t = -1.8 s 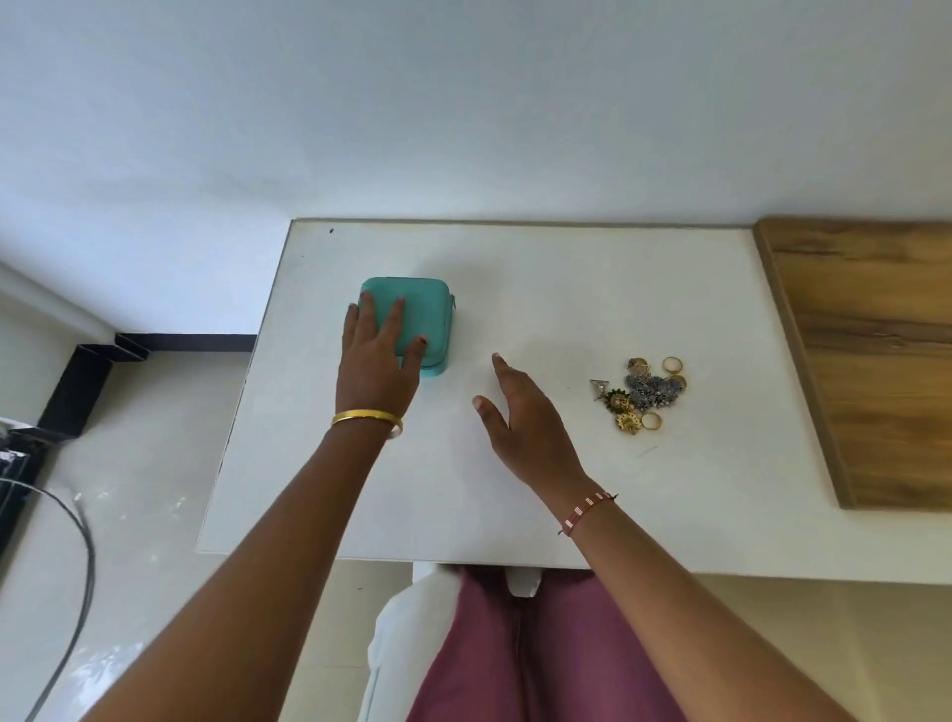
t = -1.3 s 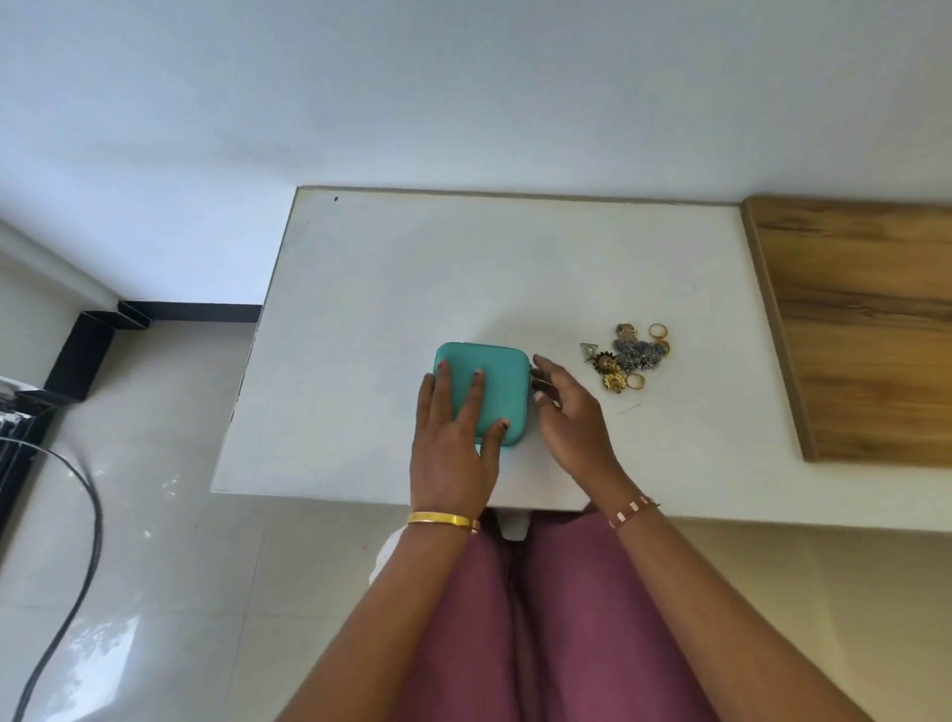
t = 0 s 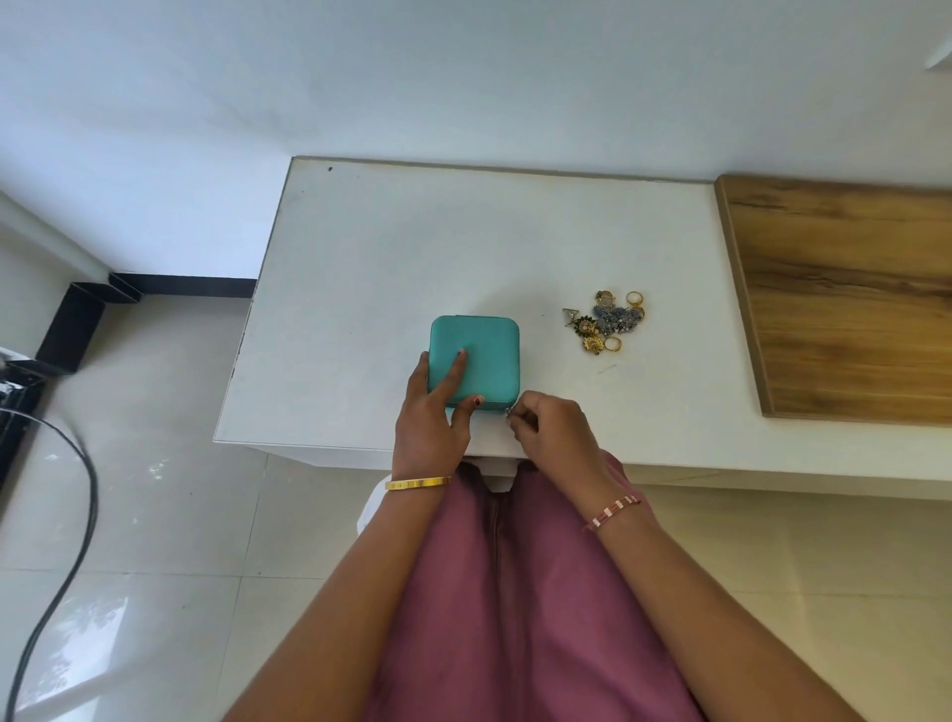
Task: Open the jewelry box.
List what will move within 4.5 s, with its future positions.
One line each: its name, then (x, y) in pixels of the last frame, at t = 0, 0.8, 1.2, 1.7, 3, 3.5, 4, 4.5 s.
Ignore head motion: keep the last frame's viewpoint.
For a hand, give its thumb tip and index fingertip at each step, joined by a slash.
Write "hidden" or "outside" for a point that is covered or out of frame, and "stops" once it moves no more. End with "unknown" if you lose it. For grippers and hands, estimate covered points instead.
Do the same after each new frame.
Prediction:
teal jewelry box: (474, 362) (472, 363) (473, 363) (476, 363) (476, 373) (478, 374) (480, 385) (480, 365)
left hand: (473, 391)/(456, 341) (503, 418)/(504, 421) (510, 402)/(499, 414) (436, 407)/(428, 415) (397, 357)/(397, 359) (426, 323)/(430, 326) (422, 409)/(432, 357) (436, 418)/(442, 365)
right hand: (509, 417)/(511, 421) (516, 364)/(493, 348) (514, 367)/(492, 349) (498, 397)/(493, 350) (499, 419)/(499, 375) (499, 418)/(499, 374) (489, 423)/(497, 355) (509, 268)/(514, 297)

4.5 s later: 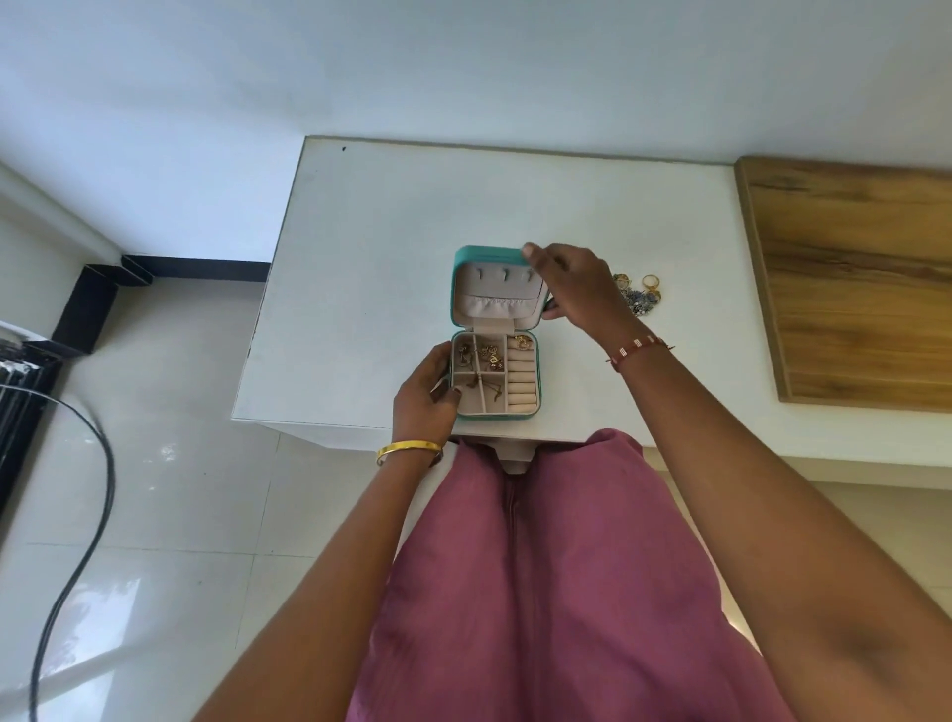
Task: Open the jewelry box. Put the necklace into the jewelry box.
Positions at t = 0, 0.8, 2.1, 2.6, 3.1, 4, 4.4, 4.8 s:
thin gold pendant necklace: (521, 342) (521, 342) (532, 338) (551, 304) (582, 356) (619, 401) (611, 410) (623, 433)
left hand: (451, 399)/(457, 346) (453, 397)/(458, 345) (456, 391)/(450, 346) (539, 353)/(544, 317) (530, 387)/(550, 376) (608, 388)/(643, 404) (477, 348)/(499, 381) (488, 392)/(476, 457)
right hand: (527, 247)/(530, 278) (535, 263)/(547, 258) (537, 338)/(532, 338) (551, 317)/(560, 312) (627, 335)/(619, 327) (609, 370)/(611, 366) (675, 394)/(677, 442) (804, 341)/(847, 437)

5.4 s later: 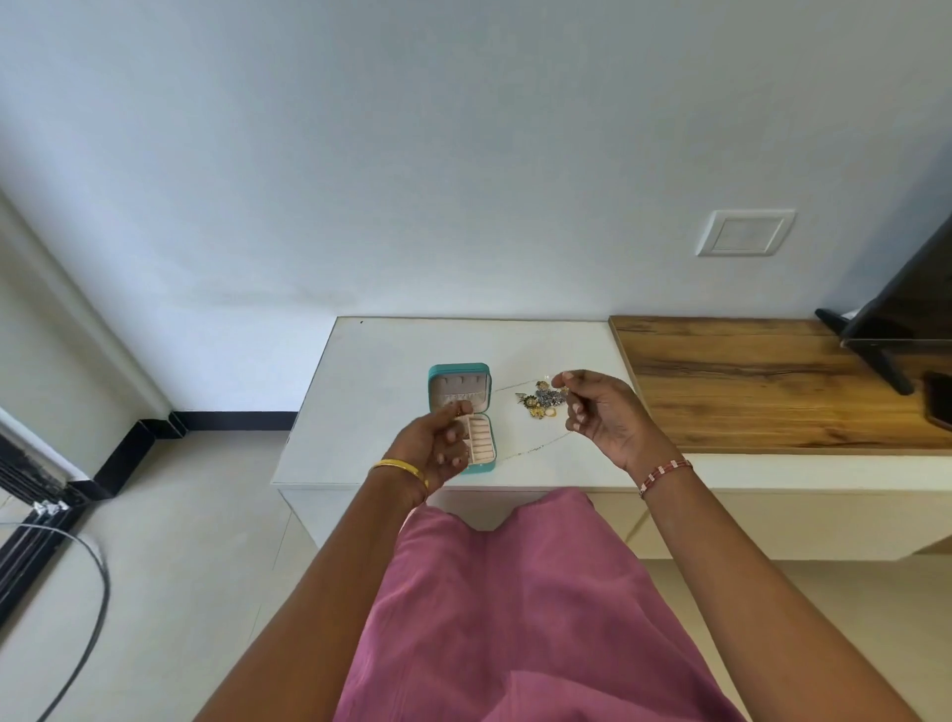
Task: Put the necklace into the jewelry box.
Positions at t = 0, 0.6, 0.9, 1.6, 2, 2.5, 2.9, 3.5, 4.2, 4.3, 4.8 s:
thin gold pendant necklace: (515, 420) (513, 415) (512, 439) (542, 452) stops
gold link chain: (459, 429) (459, 429) (459, 429) (459, 429) (459, 429) (459, 429) hidden hidden (467, 396) (473, 386) (492, 409)
left hand: (458, 407)/(471, 410) (445, 421)/(459, 416) (448, 453)/(454, 448) (520, 453)/(527, 445) (522, 445)/(527, 443) (443, 452)/(451, 440) (425, 458)/(433, 447) (422, 464)/(431, 450) (455, 421)/(453, 398) (466, 405)/(477, 400) (454, 411)/(467, 413)
right hand: (562, 376)/(555, 384) (576, 378)/(573, 387) (563, 402)/(556, 401) (565, 425)/(560, 424) (556, 436)/(549, 436) (486, 430)/(477, 430) (467, 433)/(467, 429) (467, 410)/(461, 415) (468, 388)/(461, 387) (471, 372)/(466, 371) (505, 398)/(505, 399)

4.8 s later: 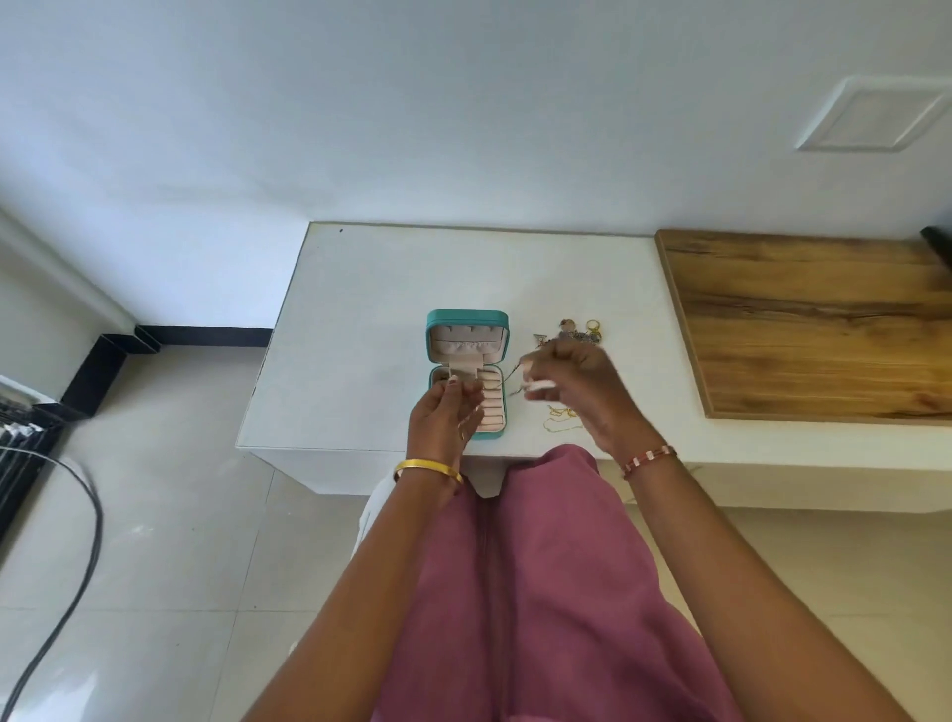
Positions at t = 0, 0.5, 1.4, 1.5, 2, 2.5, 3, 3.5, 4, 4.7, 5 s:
dark bronze chain: (443, 387) (443, 387) (443, 387) (443, 387) (447, 386) (452, 386) (457, 386) (459, 354) (475, 383) (524, 413) (526, 401)
left hand: (457, 379)/(476, 386) (492, 361)/(507, 365) (418, 430)/(429, 409) (421, 428)/(430, 407) (425, 428)/(425, 409) (427, 430)/(428, 408) (428, 425)/(429, 403) (459, 375)/(476, 374) (434, 367)/(438, 382) (516, 399)/(524, 398) (516, 399)/(529, 385)
right hand: (527, 367)/(528, 373) (519, 379)/(521, 381) (505, 379)/(492, 378) (481, 389)/(472, 389) (451, 388)/(450, 378) (469, 388)/(465, 384) (462, 372)/(462, 377) (467, 324)/(464, 328) (510, 384)/(511, 387) (516, 406)/(502, 406) (526, 397)/(519, 391)

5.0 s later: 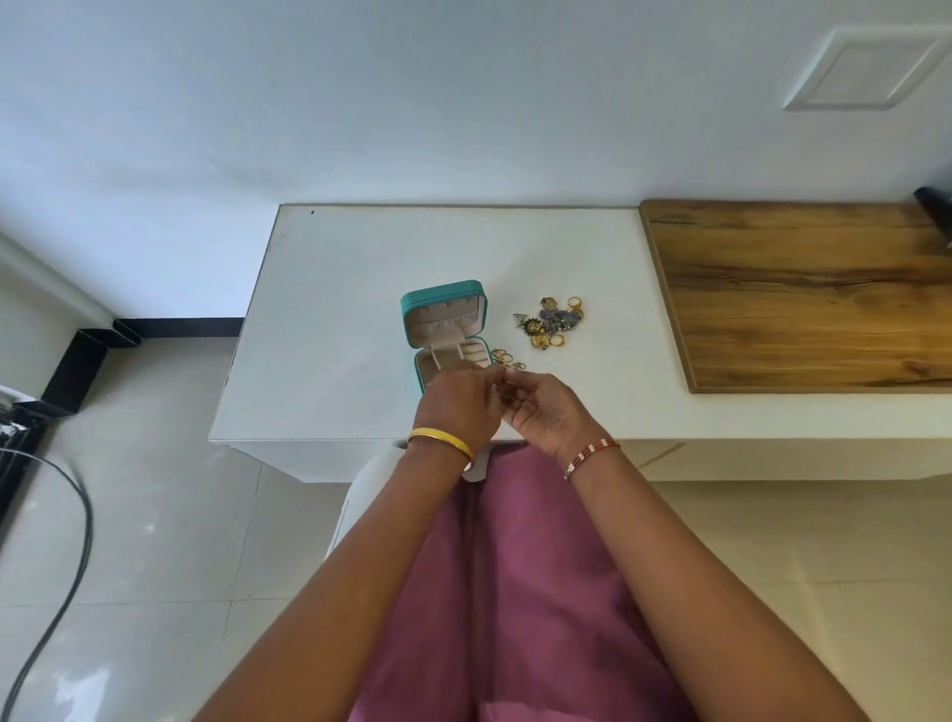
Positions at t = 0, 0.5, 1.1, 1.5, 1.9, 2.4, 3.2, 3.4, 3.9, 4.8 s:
teal jewelry box: (448, 348) (448, 348) (451, 353) (402, 347) (339, 334) stops
thin gold pendant necklace: (549, 394) (549, 394) (549, 394) (549, 394) (549, 394) (549, 394) (549, 394) (545, 395) (547, 386) (447, 351)
dark bronze chain: (501, 383) (535, 359) stops
left hand: (489, 381)/(504, 366) (448, 422)/(459, 402) (435, 435)/(450, 414) (402, 400)/(391, 397) (344, 388)/(332, 381) (346, 376)/(346, 360) (471, 426)/(480, 418) (469, 429)/(476, 420) (476, 428)/(490, 411) (363, 327)/(365, 338)
right hand: (502, 378)/(493, 373) (543, 364)/(530, 353) (500, 387)/(497, 380) (441, 387)/(445, 382) (383, 372)/(377, 375) (448, 367)/(450, 364) (565, 399)/(566, 406) (570, 402)/(570, 409) (566, 332)/(557, 339) (513, 322)/(519, 337)

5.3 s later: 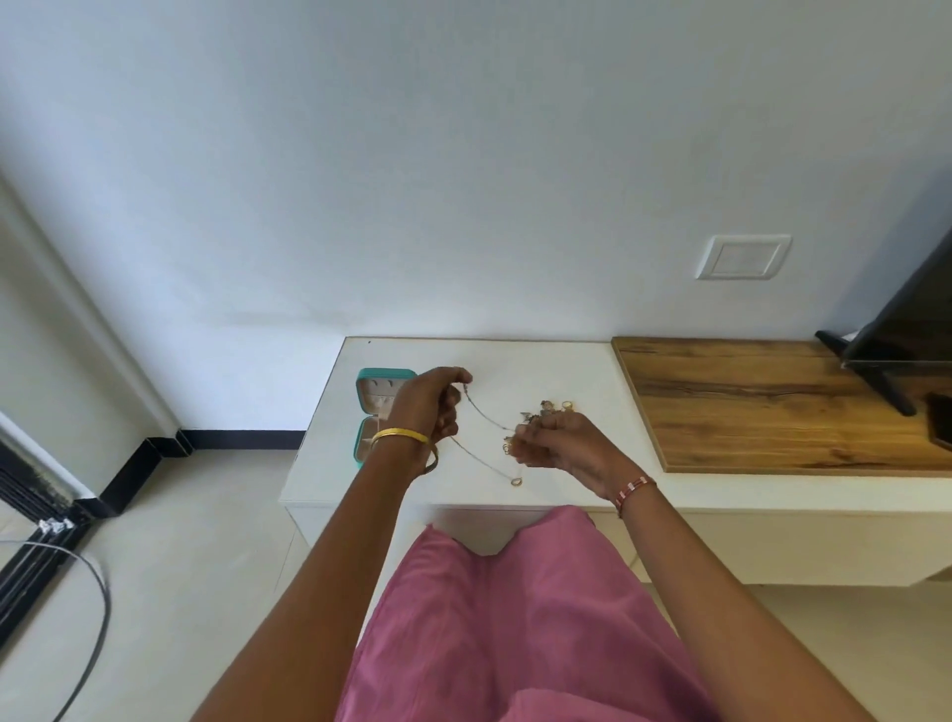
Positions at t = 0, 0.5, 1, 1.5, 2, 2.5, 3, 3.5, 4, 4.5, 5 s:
thin gold pendant necklace: (488, 439) (474, 442) (504, 402) (519, 396) (522, 406) (511, 412) (491, 414) (478, 416) (470, 418) stops
left hand: (458, 377)/(468, 383) (476, 384)/(484, 407) (500, 420)/(508, 431) (511, 441)/(524, 454) (479, 451)/(492, 467) (454, 462)/(465, 454) (440, 467)/(446, 458) stops
right hand: (512, 432)/(511, 440) (501, 388)/(491, 399) (511, 320)/(504, 338) (534, 312)/(520, 319) (570, 350)/(560, 343) (568, 365)/(559, 362) (535, 369)/(525, 372) (510, 382)/(500, 385) (492, 383)/(486, 388) (498, 392)/(494, 393) (494, 395)/(494, 394)

